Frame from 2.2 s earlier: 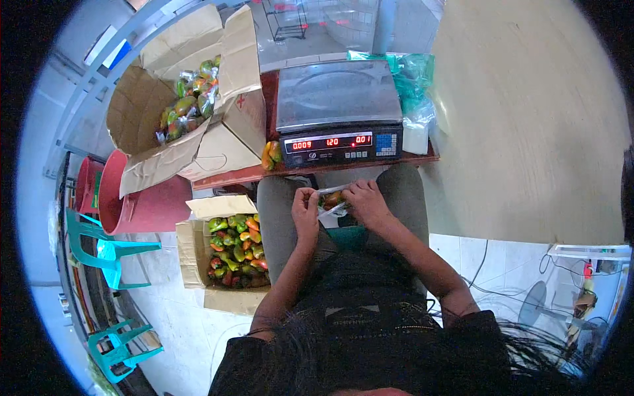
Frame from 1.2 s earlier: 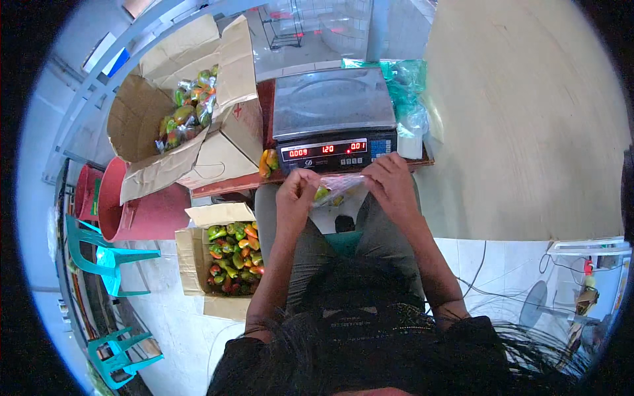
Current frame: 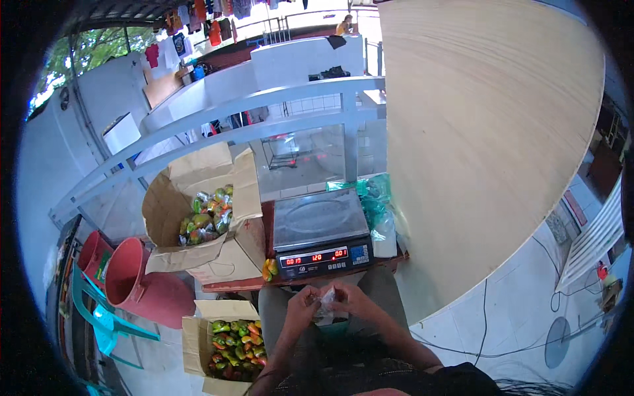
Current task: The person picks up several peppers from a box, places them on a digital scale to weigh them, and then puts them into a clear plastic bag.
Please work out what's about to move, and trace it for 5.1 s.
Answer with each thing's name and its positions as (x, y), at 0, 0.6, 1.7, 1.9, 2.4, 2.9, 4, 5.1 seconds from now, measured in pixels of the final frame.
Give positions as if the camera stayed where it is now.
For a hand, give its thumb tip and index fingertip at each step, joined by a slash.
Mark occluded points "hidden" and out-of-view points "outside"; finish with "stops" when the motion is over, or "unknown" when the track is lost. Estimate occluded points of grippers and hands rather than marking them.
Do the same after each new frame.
clear bag of peppers: (326, 309) (326, 301) (325, 315) (325, 314) (330, 307) (340, 316) (317, 279) (324, 271)
left hand: (320, 300)/(320, 295) (292, 293)/(289, 288) (324, 311)/(319, 294) (336, 313)/(335, 299) (336, 305)/(335, 300) (337, 309)/(337, 306) (317, 238)/(314, 237) (331, 262)/(334, 255)
right hand: (329, 299)/(325, 293) (343, 283)/(343, 285) (325, 306)/(316, 297) (326, 303)/(320, 294) (335, 303)/(334, 291) (337, 327)/(331, 312) (321, 262)/(316, 259) (312, 236)/(310, 238)

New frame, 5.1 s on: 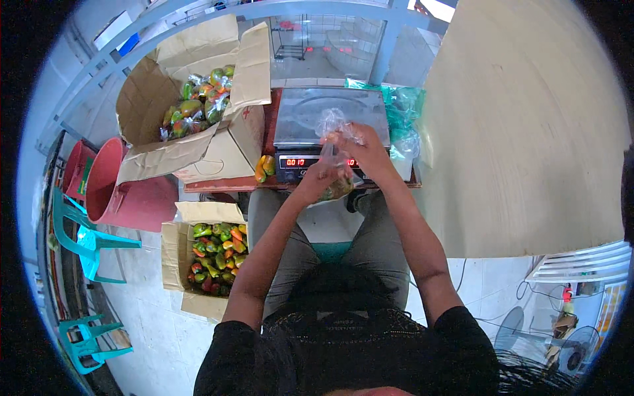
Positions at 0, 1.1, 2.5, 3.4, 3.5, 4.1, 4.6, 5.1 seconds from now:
clear bag of peppers: (335, 182) (337, 198) (329, 195) (319, 199) (318, 200) (312, 201) (353, 178) (354, 187)
left hand: (344, 172)/(347, 164) (335, 184)/(338, 190) (331, 188)/(333, 192) (315, 187)/(316, 180) (316, 192)/(317, 184) (318, 190)/(315, 187) (336, 142)/(339, 151) (340, 167)/(341, 172)
right hand: (334, 137)/(329, 138) (340, 145)/(344, 128) (323, 154)/(320, 165) (327, 184)/(327, 175) (334, 187)/(336, 181) (370, 182)/(377, 181) (338, 180)/(331, 168) (365, 159)/(351, 157)

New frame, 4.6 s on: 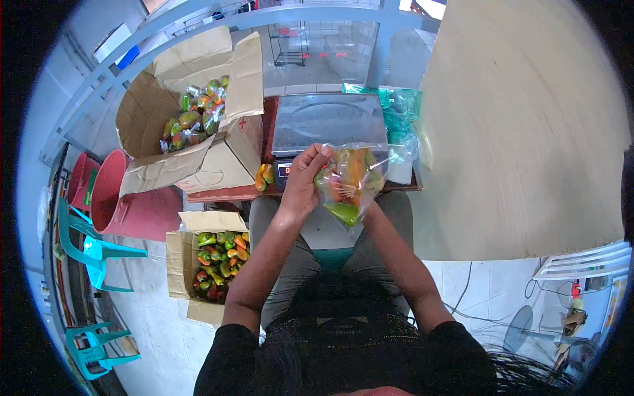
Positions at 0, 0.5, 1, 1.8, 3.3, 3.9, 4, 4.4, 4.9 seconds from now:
clear bag of peppers: (349, 184) (352, 193) (339, 190) (351, 166) (360, 192) (342, 211) (347, 213) (378, 200) (345, 186)
left hand: (328, 150)/(332, 158) (336, 174)/(337, 179) (336, 173)/(339, 175) (337, 150)/(332, 157) (349, 162)/(346, 168) (333, 198)/(330, 196) (339, 202)/(336, 198) (361, 184)/(356, 182) (339, 191)/(333, 189)
right hand: (336, 187)/(329, 175) (362, 164)/(348, 163) (367, 149)/(362, 157) (329, 177)/(319, 179) (353, 185)/(341, 182) (350, 191)/(354, 188) (352, 188)/(354, 184) (350, 191)/(341, 191) (346, 194)/(350, 191)

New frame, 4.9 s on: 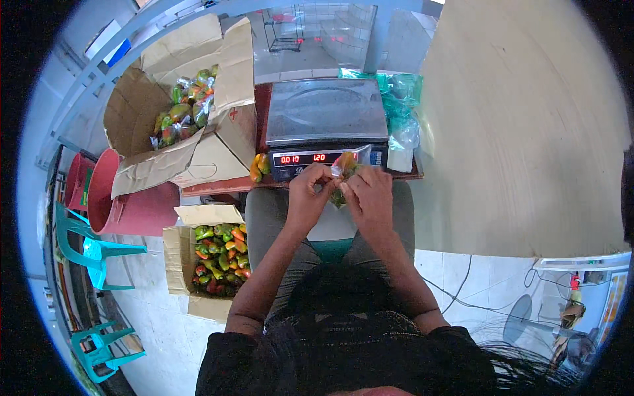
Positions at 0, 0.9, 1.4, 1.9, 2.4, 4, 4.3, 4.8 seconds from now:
clear bag of peppers: (345, 176) (333, 179) (337, 115) (331, 120) (337, 121) (326, 149) (332, 172) (299, 187)
left hand: (338, 181)/(331, 179) (330, 163)/(326, 163) (334, 117)/(330, 103) (326, 120)/(325, 108) (333, 105)/(328, 100) (318, 110)/(316, 111) (331, 139)/(327, 136) (292, 147)/(290, 147)
right hand: (345, 184)/(350, 182) (335, 159)/(344, 159) (339, 105)/(343, 100) (333, 110)/(337, 106) (340, 107)/(343, 101) (328, 123)/(331, 120) (337, 149)/(337, 142) (318, 165)/(314, 149)

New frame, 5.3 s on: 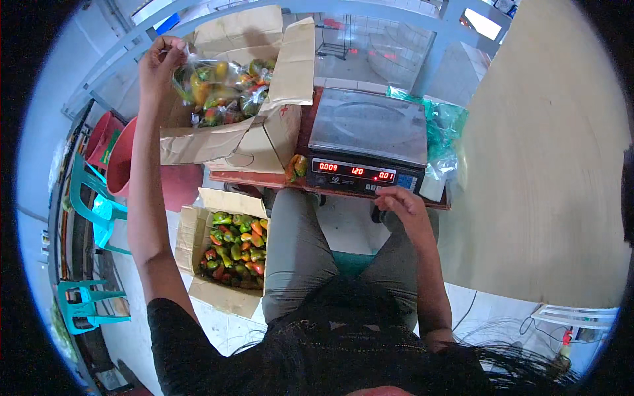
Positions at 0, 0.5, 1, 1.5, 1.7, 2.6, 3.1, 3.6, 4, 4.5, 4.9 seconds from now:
empty clear plastic bag: hidden hidden hidden (441, 172) (444, 165) (451, 167) (442, 155) (367, 169) (362, 191) (364, 201) (364, 199)
stack of clear plastic bags: (437, 176) (437, 176) (437, 176) (436, 177) (439, 174) (447, 179) (456, 175) (433, 172) (432, 172) (433, 158) (429, 166)
left hand: (180, 42)/(182, 44) (205, 88)/(205, 85) (321, 210)/(326, 208) (343, 230)/(346, 228) (351, 231)/(354, 231) (452, 157)/(451, 154) (420, 135)/(421, 137) (335, 171)/(342, 165) (324, 187)/(333, 182) (327, 193)/(339, 189) (332, 193)/(342, 189)
right hand: (389, 196)/(382, 191) (411, 192)/(407, 190) (430, 182)/(439, 179) (459, 171)/(454, 170) (463, 165)/(460, 164) (463, 149)/(458, 158) (480, 155)/(473, 154) (444, 156)/(444, 150) (436, 171)/(443, 178) (426, 155)/(435, 146) (422, 162)/(431, 159)

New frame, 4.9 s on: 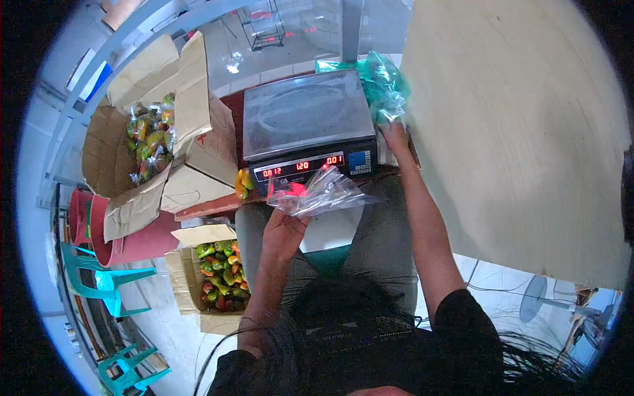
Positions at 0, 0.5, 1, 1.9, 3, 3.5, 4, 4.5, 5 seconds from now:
empty clear plastic bag: (317, 194) (312, 190) (302, 195) (313, 198) (310, 210) (310, 195) (316, 196) (321, 201) (321, 200)
left hand: (281, 200)/(291, 191) (275, 203)/(285, 191) (270, 201)/(277, 188) (275, 214)/(293, 204) (291, 176)/(287, 158) (282, 178)/(291, 172) (318, 187)/(315, 186) (310, 179)/(306, 178) (303, 169)/(305, 173)
right hand: (379, 126)/(388, 119) (405, 134)/(399, 130) (351, 233)/(344, 222) (335, 164)/(334, 170) (326, 175)/(331, 184) (338, 164)/(336, 177) (325, 175)/(333, 185) (327, 182)/(330, 183) (330, 183)/(326, 188)

